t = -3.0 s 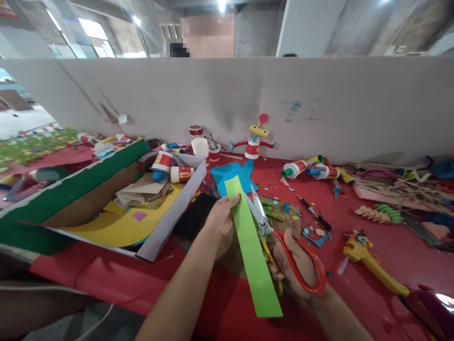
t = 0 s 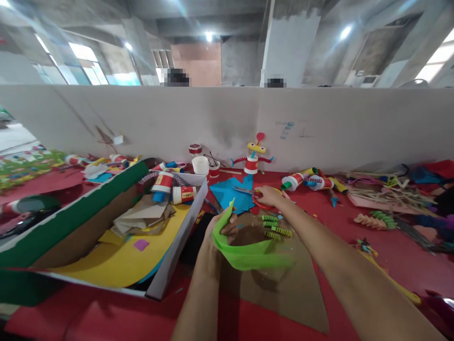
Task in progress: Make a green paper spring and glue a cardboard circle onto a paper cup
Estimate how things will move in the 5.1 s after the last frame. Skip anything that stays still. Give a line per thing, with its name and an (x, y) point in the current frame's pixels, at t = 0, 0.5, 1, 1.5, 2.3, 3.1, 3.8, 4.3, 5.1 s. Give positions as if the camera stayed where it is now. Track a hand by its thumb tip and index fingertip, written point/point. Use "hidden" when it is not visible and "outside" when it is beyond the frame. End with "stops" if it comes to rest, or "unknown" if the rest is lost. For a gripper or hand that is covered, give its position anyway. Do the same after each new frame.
light green paper strip: hidden (240, 264) (256, 261) (265, 245) (250, 227) (237, 222) (233, 212) (178, 234) (188, 289)
right hand: (256, 198)/(255, 194) (258, 196)/(257, 186) (252, 230)/(250, 223) (269, 245)/(268, 239) (266, 247)/(263, 243) (278, 242)/(273, 237) (275, 239)/(270, 229) (267, 288)/(259, 270) outside/(245, 296)

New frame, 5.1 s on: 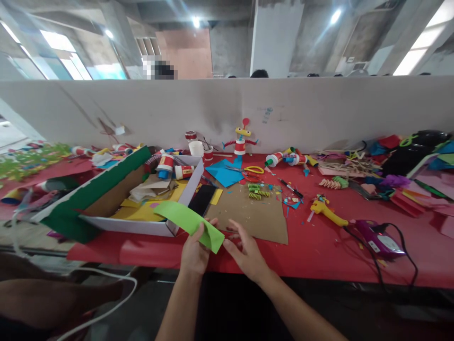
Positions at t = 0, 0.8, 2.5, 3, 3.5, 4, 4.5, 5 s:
light green paper strip: (192, 222) (240, 225) (247, 234) (248, 225) (249, 227) (241, 225) (245, 225) (245, 225)
left hand: (206, 223)/(208, 219) (207, 225)/(206, 226) (212, 223)/(214, 218) (211, 226)/(217, 215) (211, 226)/(218, 217) (209, 225)/(214, 217) (242, 203)/(243, 200) (248, 191)/(247, 182)
right hand: (227, 241)/(229, 221) (278, 223)/(277, 221) unknown

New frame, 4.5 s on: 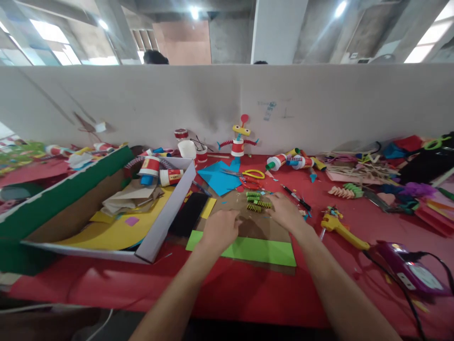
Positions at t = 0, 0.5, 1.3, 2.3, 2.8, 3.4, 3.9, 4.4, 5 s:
yellow and black paper spring: (265, 204) (261, 200) (249, 202) (253, 204) (251, 203) (249, 197) (240, 196) (239, 197) (240, 200)
yellow hot glue gun: (339, 228) (339, 228) (339, 228) (339, 228) (339, 228) (339, 228) (339, 228) (338, 216) (282, 200)
left hand: (238, 220)/(240, 214) (246, 204)/(245, 192) (246, 197)/(247, 200) (256, 208)/(254, 203) (250, 207)/(249, 201) (249, 200)/(249, 197) (242, 197)/(240, 194) (240, 196)/(238, 195) (238, 198)/(237, 196)
right hand: (267, 209)/(265, 196) (265, 202)/(259, 196) (254, 209)/(252, 194) (254, 213)/(252, 199) (256, 205)/(255, 194) (258, 209)/(252, 200) (342, 233)/(337, 224) (338, 219)/(342, 212) (278, 205)/(271, 212)

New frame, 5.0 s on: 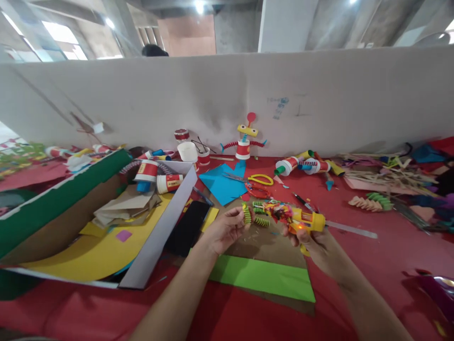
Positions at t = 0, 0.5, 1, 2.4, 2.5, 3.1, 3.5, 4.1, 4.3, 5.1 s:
yellow and black paper spring: (247, 215) (250, 219) (251, 220) (251, 219) (251, 219) (248, 216) (242, 211) (257, 220) (256, 221) (240, 214)
yellow hot glue gun: (301, 221) (293, 221) hidden (291, 224) (292, 225) (305, 219) (330, 234) (371, 257) stops
left hand: (244, 213)/(244, 210) (249, 217)/(249, 213) (251, 219)/(248, 214) (252, 219)/(249, 214) (252, 219)/(249, 214) (249, 216)/(246, 212) (242, 210)/(241, 208) (255, 219)/(258, 219) (255, 219)/(257, 222) (244, 221)/(248, 210)
right hand: (297, 229)/(285, 234) (290, 232)/(288, 245) unknown

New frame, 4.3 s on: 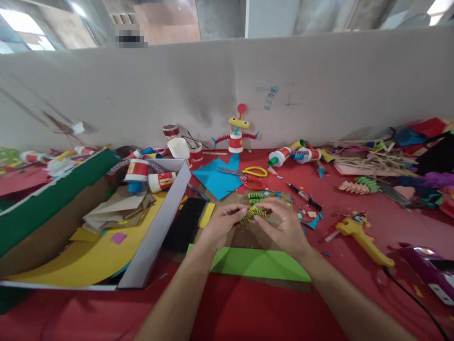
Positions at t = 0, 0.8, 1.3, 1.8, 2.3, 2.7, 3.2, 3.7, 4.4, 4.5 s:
yellow and black paper spring: (252, 212) (236, 207) (233, 213) (233, 215) (228, 214) (228, 213) (229, 213) (229, 212) hidden hidden
left hand: (250, 210)/(252, 213) (240, 213)/(243, 203) (228, 221)/(242, 211) (227, 217)/(234, 218) (228, 220)/(233, 217) (222, 219)/(232, 206) (220, 211)/(229, 206) (221, 209)/(228, 203) (227, 214)/(235, 211) (227, 214)/(235, 212)
right hand: (258, 216)/(254, 207) (248, 227)/(242, 209) (249, 226)/(243, 216) (246, 223)/(235, 218) (236, 220)/(231, 217) (236, 219)/(231, 221) (237, 222)/(232, 225) (236, 221)/(231, 224) stops

